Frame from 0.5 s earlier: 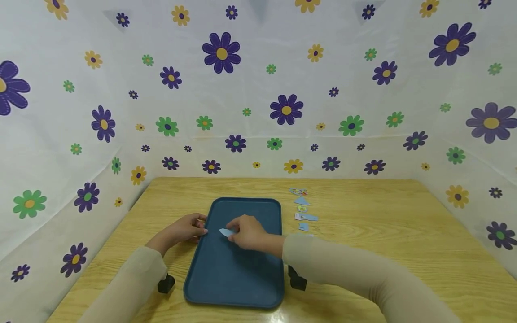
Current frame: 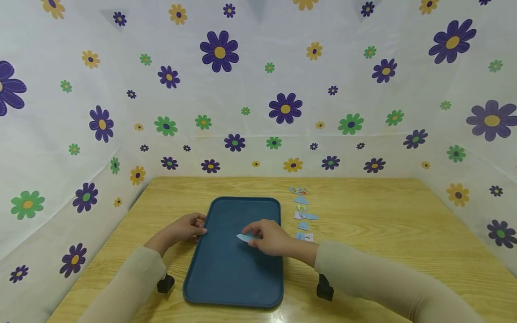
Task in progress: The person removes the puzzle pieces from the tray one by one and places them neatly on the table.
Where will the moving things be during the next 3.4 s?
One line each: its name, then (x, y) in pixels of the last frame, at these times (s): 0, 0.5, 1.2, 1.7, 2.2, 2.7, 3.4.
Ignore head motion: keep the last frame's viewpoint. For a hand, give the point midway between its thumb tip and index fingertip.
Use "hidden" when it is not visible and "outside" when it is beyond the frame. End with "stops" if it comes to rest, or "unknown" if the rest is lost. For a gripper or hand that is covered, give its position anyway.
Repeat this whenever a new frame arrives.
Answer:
light blue puzzle piece: (246, 239) (272, 245) (300, 257) (309, 267) stops
right hand: (247, 236) (271, 242) (298, 255) (306, 262) stops

